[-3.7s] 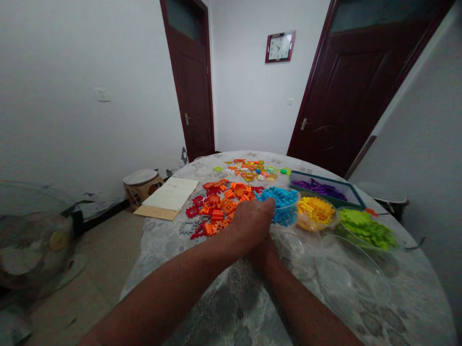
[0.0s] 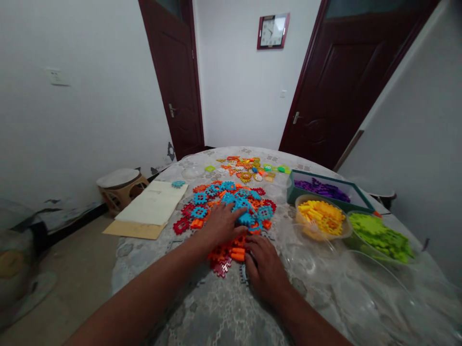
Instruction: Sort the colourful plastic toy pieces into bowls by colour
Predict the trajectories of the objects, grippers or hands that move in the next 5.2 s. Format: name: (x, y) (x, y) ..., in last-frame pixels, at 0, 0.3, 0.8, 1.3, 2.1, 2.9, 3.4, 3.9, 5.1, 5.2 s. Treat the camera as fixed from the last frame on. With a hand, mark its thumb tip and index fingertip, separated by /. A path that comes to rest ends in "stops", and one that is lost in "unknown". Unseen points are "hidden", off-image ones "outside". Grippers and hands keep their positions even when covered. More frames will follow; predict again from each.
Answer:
bunch of blue toy pieces: (235, 204) (231, 210) (230, 209) (229, 208) (225, 211) stops
pile of red and orange toy pieces: (227, 221) (226, 224) (222, 226) (222, 224) (217, 223) stops
single blue toy piece: (178, 184) (178, 184) (178, 184) (178, 184) (183, 184) (194, 192) (202, 198) hidden hidden hidden
left hand: (246, 228)/(246, 210) (228, 243)/(230, 224) (224, 228)/(220, 210) (221, 235)/(220, 215) (180, 189)/(179, 186) unknown
right hand: (249, 255)/(242, 248) (250, 255)/(242, 248) (249, 255)/(242, 241) (251, 253)/(245, 238) (250, 254)/(244, 243) (249, 251)/(244, 240) (250, 253)/(243, 243) (247, 254)/(243, 243) (310, 290)/(302, 273) (322, 269)/(314, 256)

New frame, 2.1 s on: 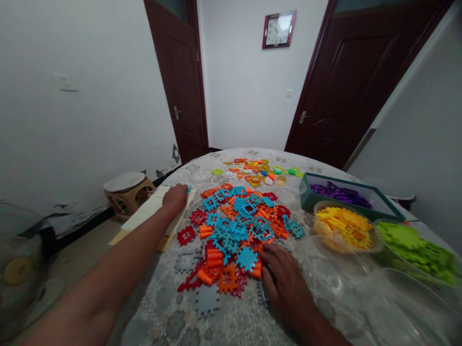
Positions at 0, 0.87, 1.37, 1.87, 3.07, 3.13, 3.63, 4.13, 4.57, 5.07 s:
clear plastic bowl (yellow pieces): (344, 231) (344, 231) (344, 231) (344, 231) (344, 231) (344, 231) (335, 224) (334, 225) (243, 220) (225, 210)
bunch of yellow toy pieces: (344, 227) (344, 227) (344, 227) (344, 227) (344, 227) (344, 227) (334, 222) (334, 225) (242, 224) (227, 222)
single blue toy piece: (188, 189) (201, 198) (210, 204) hidden hidden hidden hidden hidden hidden hidden
right hand: (266, 268)/(258, 255) (264, 264)/(258, 253) (265, 267)/(257, 256) (263, 268)/(258, 257) (345, 319)/(332, 295) (358, 292)/(345, 274) (359, 246)/(361, 249) (361, 241)/(364, 247) (267, 229)/(267, 231) (244, 212)/(245, 213)

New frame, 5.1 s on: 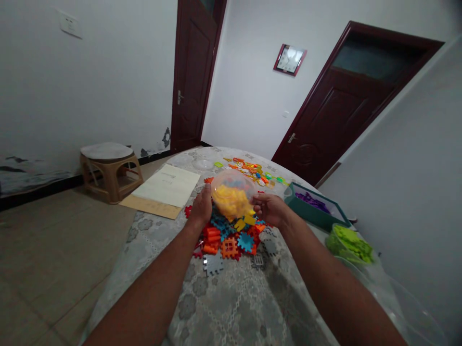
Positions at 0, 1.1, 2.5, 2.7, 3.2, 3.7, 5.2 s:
clear plastic bowl (yellow pieces): (233, 195) (312, 229) stops
bunch of blue toy pieces: (225, 228) (225, 228) (244, 213) (242, 213) (247, 213) (247, 210) (245, 215)
pile of red and orange toy pieces: (225, 237) (225, 237) (225, 237) (225, 237) (229, 218) (234, 216) (234, 222)
right hand: (253, 198)/(254, 199) (325, 235)/(322, 238) (236, 272)/(234, 247) (236, 272)/(234, 247) (240, 265)/(240, 243) (246, 262)/(243, 243) (239, 276)/(235, 258)

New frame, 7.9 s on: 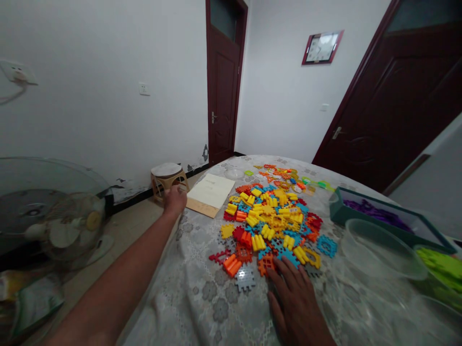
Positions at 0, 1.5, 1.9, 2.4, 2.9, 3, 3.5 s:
clear plastic bowl (green pieces): (444, 274) (444, 274) (444, 274) (453, 276) (458, 276) outside (422, 228)
bunch of lime green toy pieces: (444, 268) (444, 268) (444, 268) (452, 270) (453, 269) outside (424, 223)
left hand: (189, 191)/(186, 187) (268, 240)/(262, 229) (285, 248)/(282, 232) (278, 243)/(280, 236) (276, 238)/(276, 236) (276, 238)/(276, 235) (253, 214)/(255, 210)
right hand: (275, 292)/(265, 272) (315, 282)/(306, 259) outside outside outside outside outside

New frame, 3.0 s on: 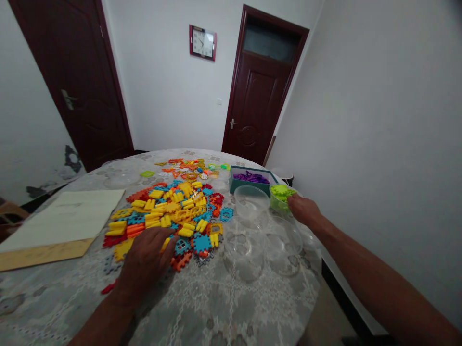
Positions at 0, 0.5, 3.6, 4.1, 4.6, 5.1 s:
clear plastic bowl (green pieces): (283, 199) (263, 182) (284, 203) stops
bunch of lime green toy pieces: (282, 196) (263, 179) (174, 220) (172, 221) (179, 217) (183, 211)
left hand: (173, 240)/(175, 236) (138, 228)/(145, 222) unknown
right hand: (291, 204)/(291, 205) (273, 196)/(276, 198) (287, 207)/(286, 204) (177, 288)/(171, 266) (175, 283)/(172, 260) (177, 276)/(174, 259)

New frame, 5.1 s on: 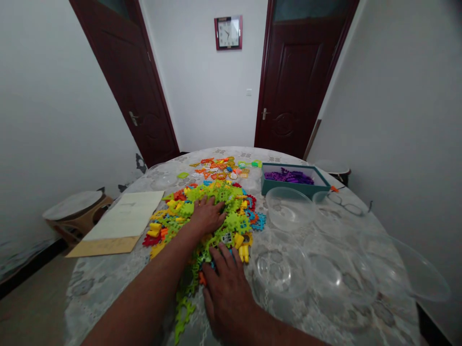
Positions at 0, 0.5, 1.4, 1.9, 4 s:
teal box of purple pieces: (293, 180) (293, 180) (293, 180) (293, 180) (288, 157)
bunch of lime green toy pieces: (213, 212) (211, 211) (203, 209) stops
left hand: (225, 214)/(223, 205) (221, 218)/(219, 214) (239, 235)/(244, 223) (214, 238)/(215, 224) (204, 240)/(204, 229)
right hand: (203, 290)/(201, 268) (206, 286)/(206, 262) (205, 295)/(206, 275) (218, 318)/(204, 301) (299, 164)/(299, 160)

